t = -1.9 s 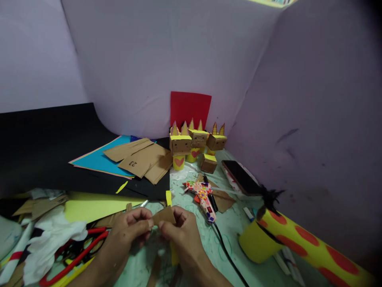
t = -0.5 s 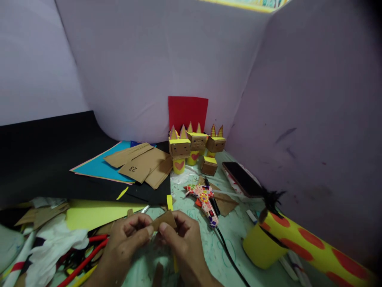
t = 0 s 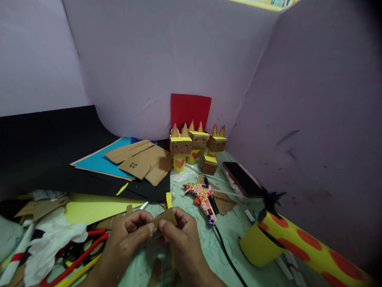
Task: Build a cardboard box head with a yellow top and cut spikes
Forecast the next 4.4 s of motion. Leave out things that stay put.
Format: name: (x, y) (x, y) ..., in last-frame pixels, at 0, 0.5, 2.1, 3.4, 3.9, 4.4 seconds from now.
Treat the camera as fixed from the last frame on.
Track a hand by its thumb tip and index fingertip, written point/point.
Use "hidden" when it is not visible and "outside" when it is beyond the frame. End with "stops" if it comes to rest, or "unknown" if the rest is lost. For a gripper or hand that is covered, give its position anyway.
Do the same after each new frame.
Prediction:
scissors with red and yellow handles: (85, 255) (85, 255) (85, 255) (76, 215) (148, 213) (162, 233)
brown cardboard spike piece: (165, 218) (166, 218) (162, 222) (184, 198) (199, 196) (204, 203)
left hand: (156, 223)/(152, 229) (160, 225)/(156, 230) (148, 231)/(149, 242) (96, 206)/(107, 201) (149, 218)/(159, 199) (136, 248)/(163, 212)
right hand: (159, 224)/(161, 224) (160, 226)/(163, 225) (157, 227)/(155, 231) (182, 200)/(181, 206) (200, 197)/(195, 202) (200, 205)/(197, 215)

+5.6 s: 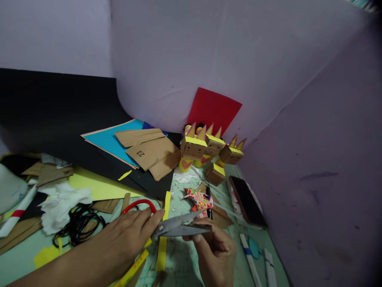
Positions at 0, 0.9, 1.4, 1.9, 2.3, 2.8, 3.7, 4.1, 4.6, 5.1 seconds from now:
scissors with red and yellow handles: (152, 234) (153, 230) (146, 221) (138, 211) (135, 228) (129, 209) (142, 234) (146, 241) (152, 250) (152, 246)
brown cardboard spike piece: (202, 228) (200, 225) (193, 223) (194, 222) (168, 237) (155, 220) (189, 230) (204, 229) stops
right hand: (192, 230)/(188, 233) (190, 228)/(186, 232) (192, 225)/(185, 228) (194, 224)/(189, 222) (162, 244)/(161, 238) (156, 251)/(159, 237) (183, 228)/(185, 226) (192, 227)/(194, 223) (191, 231)/(194, 226) (190, 232)/(193, 226)

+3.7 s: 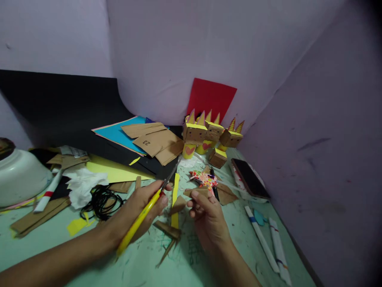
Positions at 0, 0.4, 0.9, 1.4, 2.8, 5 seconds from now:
scissors with red and yellow handles: (156, 195) (161, 200) (166, 207) (166, 206) hidden hidden
brown cardboard spike piece: (197, 193) (210, 190) (209, 191) (209, 191) (204, 190) (203, 194)
right hand: (191, 191)/(193, 193) (199, 189)/(201, 189) (198, 194)/(200, 191) (197, 194)/(199, 192) (199, 189)/(201, 190) (196, 195)/(196, 189)

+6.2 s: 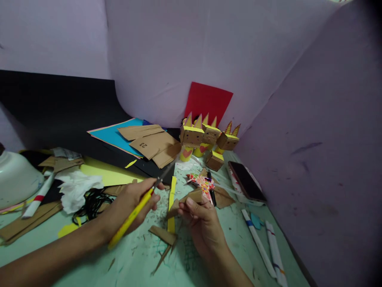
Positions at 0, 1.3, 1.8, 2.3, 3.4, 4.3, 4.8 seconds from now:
scissors with red and yellow handles: (149, 194) (161, 209) (160, 210) (160, 212) hidden (150, 196) (143, 189)
brown cardboard spike piece: (192, 197) (194, 200) (193, 200) (193, 201) (189, 195) (162, 232) (160, 222)
left hand: (161, 198)/(163, 194) (153, 218)/(169, 199) unknown
right hand: (186, 198)/(189, 199) (188, 199)/(188, 201) (186, 200)/(189, 207) (187, 200)/(187, 204) (190, 193)/(192, 197) (160, 226)/(167, 207) (168, 217)/(165, 210)

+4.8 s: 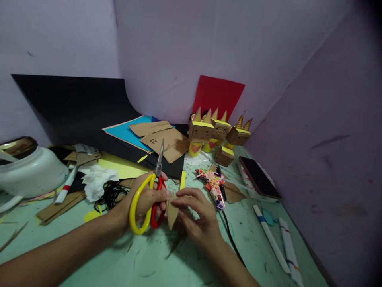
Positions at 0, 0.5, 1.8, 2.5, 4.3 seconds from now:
scissors with red and yellow handles: (155, 182) (159, 179) (163, 185) (164, 187) hidden
brown cardboard spike piece: (172, 212) (177, 204) (181, 197) (183, 197) (205, 191)
left hand: (174, 190)/(167, 181) (178, 192)/(169, 179) (180, 193)/(175, 182) (181, 194)/(175, 184) unknown
right hand: (180, 208)/(176, 201) (176, 207)/(180, 211) (186, 194)/(172, 194) (185, 195)/(189, 199) (197, 188)/(196, 187)

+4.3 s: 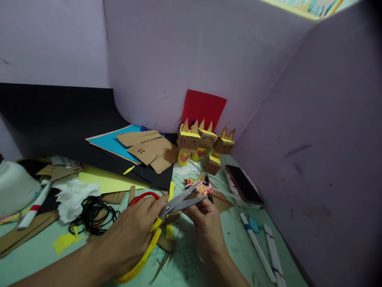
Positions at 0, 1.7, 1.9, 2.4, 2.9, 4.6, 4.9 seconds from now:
scissors with red and yellow handles: hidden hidden (139, 187) (135, 182) (144, 189) (131, 203) (138, 208)
brown cardboard spike piece: (192, 203) (185, 201) (183, 203) (175, 205) (161, 213) (185, 206) (166, 218)
right hand: (184, 200)/(184, 199) (184, 200)/(187, 203) (185, 200)/(188, 201) (173, 207)/(175, 199) (173, 205)/(168, 206) (183, 206)/(188, 202) (166, 218)/(172, 220)

